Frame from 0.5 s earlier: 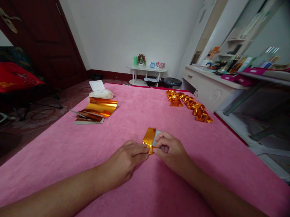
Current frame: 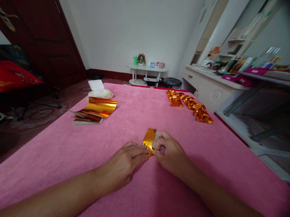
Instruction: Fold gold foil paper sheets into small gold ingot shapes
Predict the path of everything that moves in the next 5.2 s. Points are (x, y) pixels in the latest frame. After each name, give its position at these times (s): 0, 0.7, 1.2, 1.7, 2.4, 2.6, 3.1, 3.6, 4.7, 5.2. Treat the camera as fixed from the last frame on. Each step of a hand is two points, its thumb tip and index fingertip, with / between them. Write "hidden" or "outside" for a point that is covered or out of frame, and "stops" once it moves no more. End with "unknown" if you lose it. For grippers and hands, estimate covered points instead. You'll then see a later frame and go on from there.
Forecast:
small folded gold foil paper: (151, 142) (151, 142) (152, 142) (154, 142) (154, 142) (154, 141) (154, 141) (154, 141) (158, 144) (161, 162)
left hand: (143, 161)/(154, 157) (148, 163)/(156, 160) (148, 164)/(157, 159) (148, 164)/(157, 159) (149, 164)/(156, 160) (143, 160)/(152, 154) (147, 164)/(153, 159) (151, 168)/(155, 157) (153, 155)/(150, 157) unknown
right hand: (158, 150)/(159, 154) (158, 148)/(158, 151) (161, 148)/(161, 147) (165, 159)/(160, 160) (157, 156)/(151, 152) (158, 157)/(152, 153) (157, 157)/(151, 154) (159, 156)/(150, 146) (158, 133)/(158, 133) (175, 162)/(172, 157)

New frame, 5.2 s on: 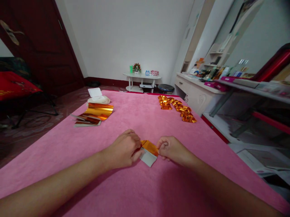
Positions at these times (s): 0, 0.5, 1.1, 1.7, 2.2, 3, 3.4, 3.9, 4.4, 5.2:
small folded gold foil paper: (149, 153) (146, 156) (145, 157) (145, 158) (146, 156) (144, 153) stops
right hand: (160, 152)/(158, 148) (159, 167)/(154, 164) (158, 173)/(147, 175) (161, 167)/(149, 167) (159, 165)/(148, 163) (150, 161)/(147, 165) (149, 158)/(150, 161) (150, 157)/(152, 161) (148, 157)/(149, 160) (149, 156)/(148, 162)

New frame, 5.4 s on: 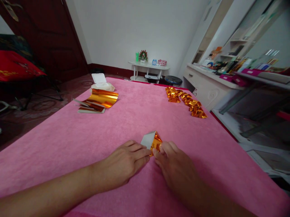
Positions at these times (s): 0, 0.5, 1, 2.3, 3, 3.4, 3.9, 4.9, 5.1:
small folded gold foil paper: (152, 144) (153, 143) (151, 132) (152, 114) (150, 114) (151, 114) (145, 121) stops
left hand: (142, 165)/(154, 158) (142, 165)/(156, 158) (148, 152)/(154, 148) (145, 124)/(151, 122) (142, 118)/(147, 119) (145, 118)/(147, 119) (144, 129)/(144, 130) (144, 126)/(149, 127) (144, 125)/(146, 126)
right hand: (160, 157)/(156, 159) (166, 156)/(163, 159) (159, 124)/(160, 128) (149, 131)/(151, 122) (153, 125)/(150, 124) (154, 125)/(150, 123) (154, 124)/(150, 127) (152, 127)/(148, 126) (153, 127)/(148, 127)

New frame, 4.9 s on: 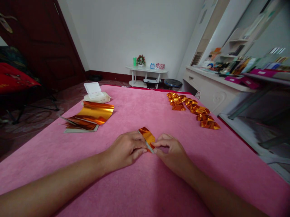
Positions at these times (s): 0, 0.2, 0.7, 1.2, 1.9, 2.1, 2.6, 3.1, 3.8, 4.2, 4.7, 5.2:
left hand: (147, 150)/(153, 151) (146, 148)/(149, 148) (146, 145)/(144, 150) (146, 144)/(144, 149) (146, 145)/(143, 148) (146, 146)/(144, 149) (147, 145)/(143, 148) (147, 146)/(144, 144) (149, 146)/(155, 144) (149, 147)/(154, 145) stops
right hand: (156, 148)/(151, 147) (157, 148)/(151, 148) (157, 149)/(151, 148) (157, 149)/(151, 148) (157, 149)/(152, 149) (157, 149)/(152, 149) (157, 148)/(152, 148) (157, 148)/(152, 148) (157, 149)/(151, 146) (157, 146)/(148, 151) (165, 152)/(160, 158) (157, 147)/(152, 150)

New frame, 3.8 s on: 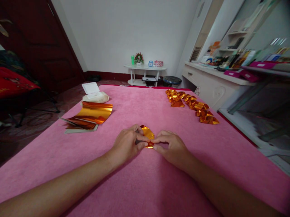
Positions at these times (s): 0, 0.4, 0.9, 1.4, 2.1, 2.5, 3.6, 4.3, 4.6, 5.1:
small folded gold foil paper: (147, 137) (147, 136) (148, 137) (147, 137) (143, 136) (143, 142) (145, 143) stops
left hand: (148, 143)/(153, 141) (148, 144)/(153, 142) (147, 144)/(152, 143) (147, 143)/(152, 143) (131, 132)/(138, 133) (130, 138)/(133, 133) (138, 147)/(141, 148) (141, 153)/(140, 153) (142, 153)/(140, 154) (141, 148)/(141, 147)
right hand: (156, 145)/(150, 143) (156, 142)/(147, 148) (164, 148)/(159, 154) (155, 144)/(151, 147) (153, 148)/(148, 149) (157, 141)/(153, 143) (160, 144)/(153, 144) (157, 146)/(152, 147) (158, 146)/(153, 147) (156, 142)/(150, 143)

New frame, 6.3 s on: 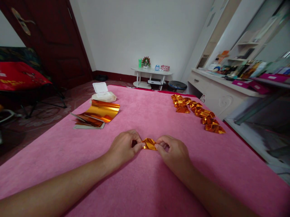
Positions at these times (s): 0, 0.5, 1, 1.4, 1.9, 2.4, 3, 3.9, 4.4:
left hand: (143, 143)/(140, 146) (144, 143)/(139, 145) (143, 144)/(138, 145) (144, 145)/(138, 144) (145, 144)/(138, 144) (145, 146)/(142, 141) (148, 146)/(146, 145) (151, 141)/(150, 152) (149, 139)/(149, 147)
right hand: (158, 145)/(157, 146) (158, 144)/(162, 150) (158, 145)/(161, 149) (158, 145)/(161, 149) (158, 145)/(161, 149) (158, 146)/(159, 147) (159, 141)/(159, 146) (157, 143)/(159, 154) (155, 144)/(160, 154)

